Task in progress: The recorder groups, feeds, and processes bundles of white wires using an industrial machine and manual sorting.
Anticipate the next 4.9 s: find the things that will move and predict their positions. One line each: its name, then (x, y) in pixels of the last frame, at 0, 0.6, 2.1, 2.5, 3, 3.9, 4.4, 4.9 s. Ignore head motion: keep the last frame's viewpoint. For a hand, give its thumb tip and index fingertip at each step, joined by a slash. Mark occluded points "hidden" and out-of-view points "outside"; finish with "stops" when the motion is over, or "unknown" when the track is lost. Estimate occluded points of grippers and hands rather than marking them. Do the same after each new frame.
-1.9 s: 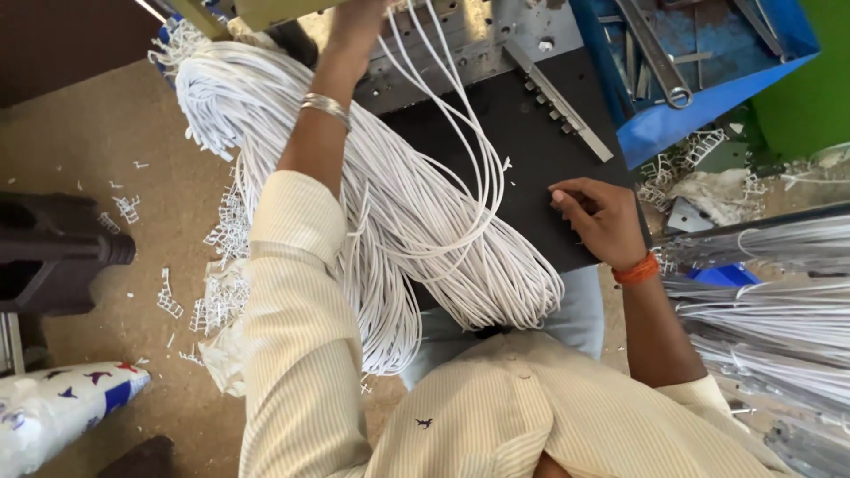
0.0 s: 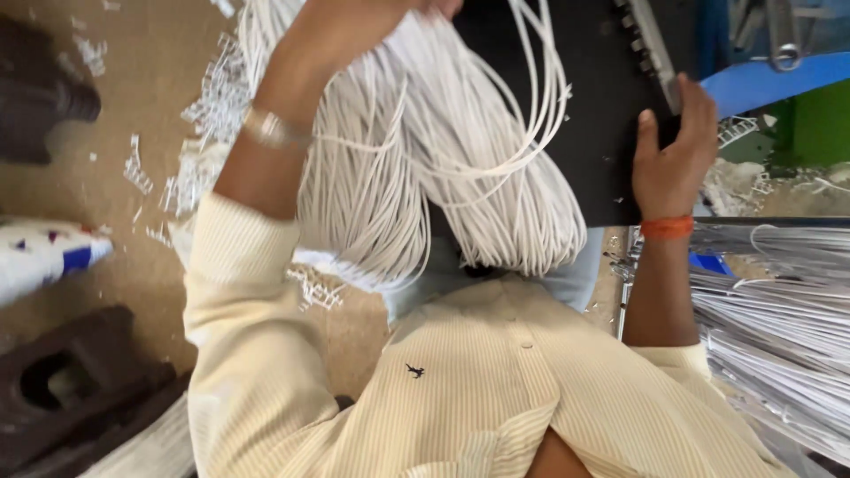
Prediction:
small bunch of white wires with connectors: hidden hidden (634, 216) (640, 230) (658, 242) (654, 237) (614, 192) (606, 220)
left hand: (431, 29)/(425, 53) (468, 240)/(463, 244) (609, 240)/(612, 217) (583, 263)/(572, 253) (544, 282)/(532, 268) (540, 293)/(533, 268) (601, 20)/(614, 31) outside
right hand: (652, 111)/(685, 75) (661, 94)/(653, 77) (645, 233)/(673, 226) (761, 210)/(674, 173) (812, 203)/(806, 188) (771, 175)/(735, 172) (676, 134)/(640, 130) (640, 144)/(611, 159)

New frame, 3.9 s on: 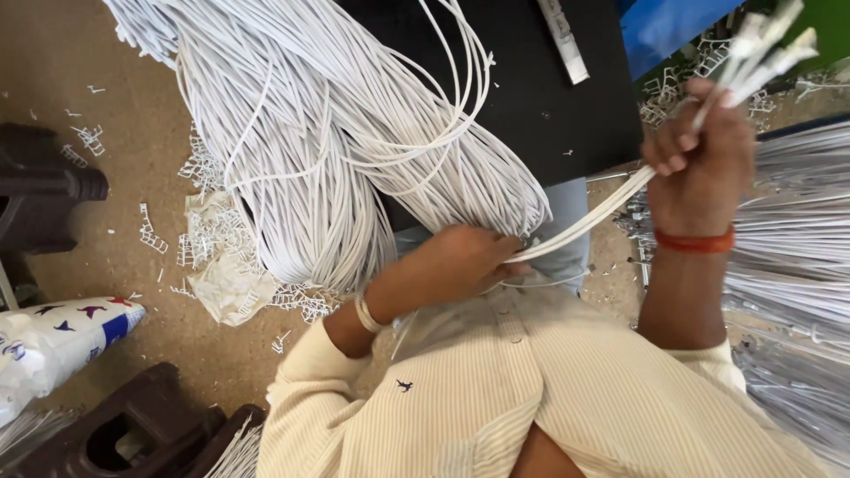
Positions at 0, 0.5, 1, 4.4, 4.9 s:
small bunch of white wires with connectors: (624, 193) (571, 157) (571, 187) (588, 148) (593, 152)
left hand: (525, 274)/(514, 251) outside outside (639, 24)/(638, 25) unknown
right hand: (727, 103)/(691, 109) (618, 85)/(583, 90) (584, 103)/(562, 126) (650, 69)/(618, 34) (655, 64)/(617, 34)

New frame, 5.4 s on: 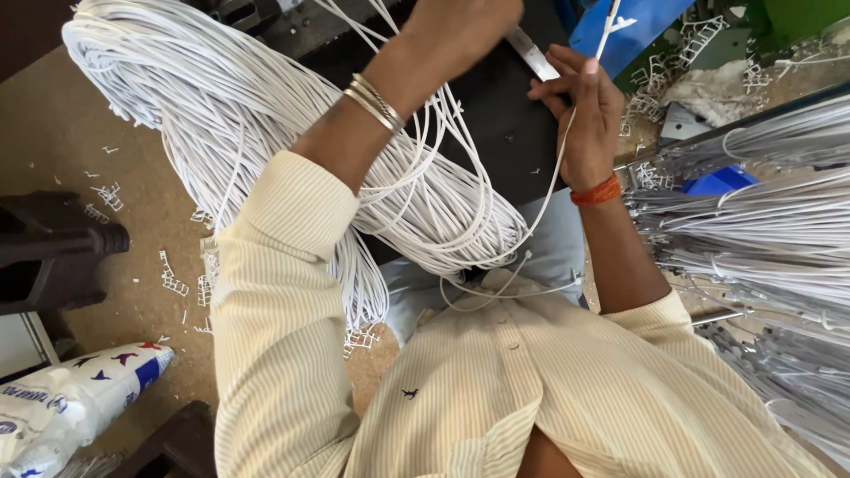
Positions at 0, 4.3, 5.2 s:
small bunch of white wires with connectors: (558, 159) (501, 127) (501, 127)
left hand: (501, 13)/(496, 13) (242, 40)/(231, 36) (473, 288)/(479, 273)
right hand: (595, 67)/(558, 54) (549, 87)/(560, 62) (557, 203)/(551, 150)

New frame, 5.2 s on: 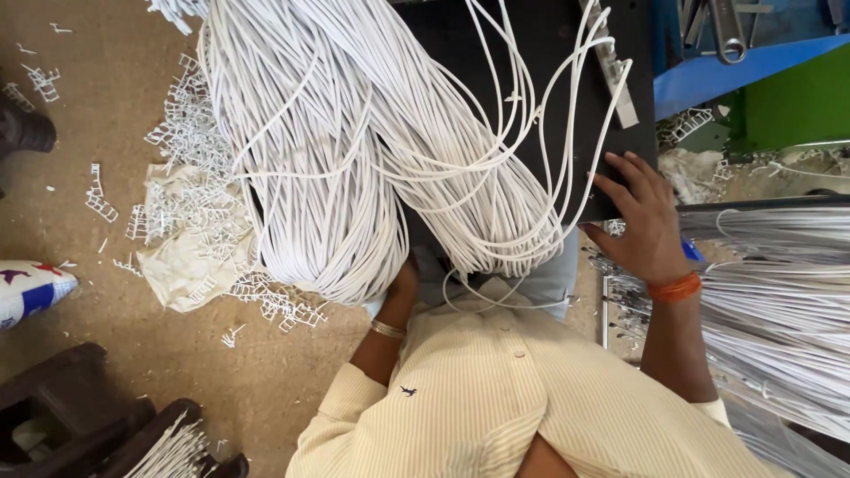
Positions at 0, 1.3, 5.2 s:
left hand: (460, 292)/(467, 279) (395, 101)/(365, 123) (421, 49)/(397, 79)
right hand: (583, 228)/(595, 178) (635, 125)/(645, 99) unknown

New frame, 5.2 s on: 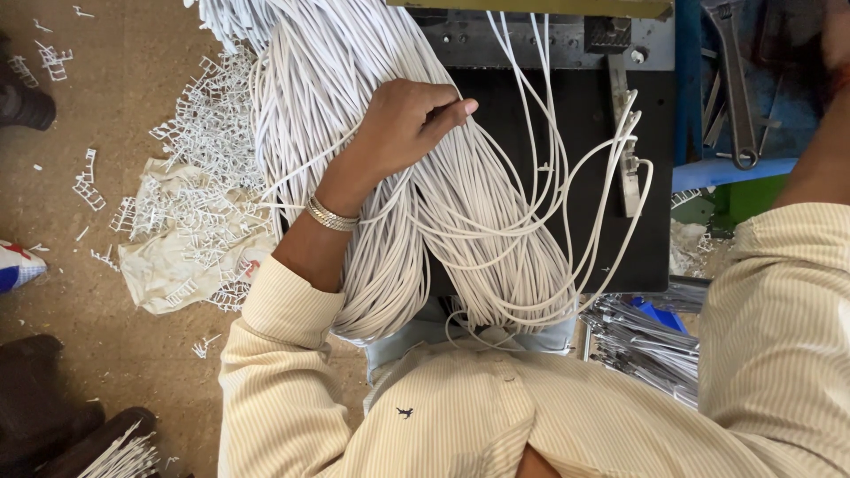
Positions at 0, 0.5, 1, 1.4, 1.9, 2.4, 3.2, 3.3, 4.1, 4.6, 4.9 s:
small bunch of white wires: (547, 133) (547, 133) (549, 140) (566, 145) (568, 150) (546, 161) (546, 167) stops
left hand: (473, 107)/(444, 127) (470, 106)/(446, 120) (544, 53)/(535, 52) (554, 56)/(557, 62) (556, 61)/(554, 76) (531, 49)/(547, 56) (529, 48)/(547, 53) (531, 48)/(548, 53) (536, 48)/(550, 52) (526, 41)/(552, 52) (535, 53)/(553, 51)

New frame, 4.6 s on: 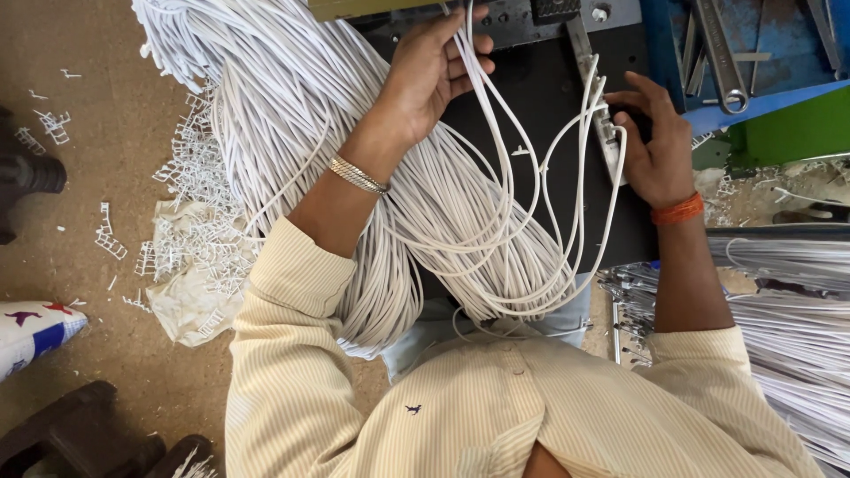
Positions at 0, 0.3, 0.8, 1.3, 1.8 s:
left hand: (454, 10)/(485, 15) (466, 20)/(488, 14) stops
right hand: (623, 112)/(630, 74) (621, 114)/(626, 79) (616, 115)/(621, 82) (614, 116)/(619, 84) (629, 113)/(611, 91)

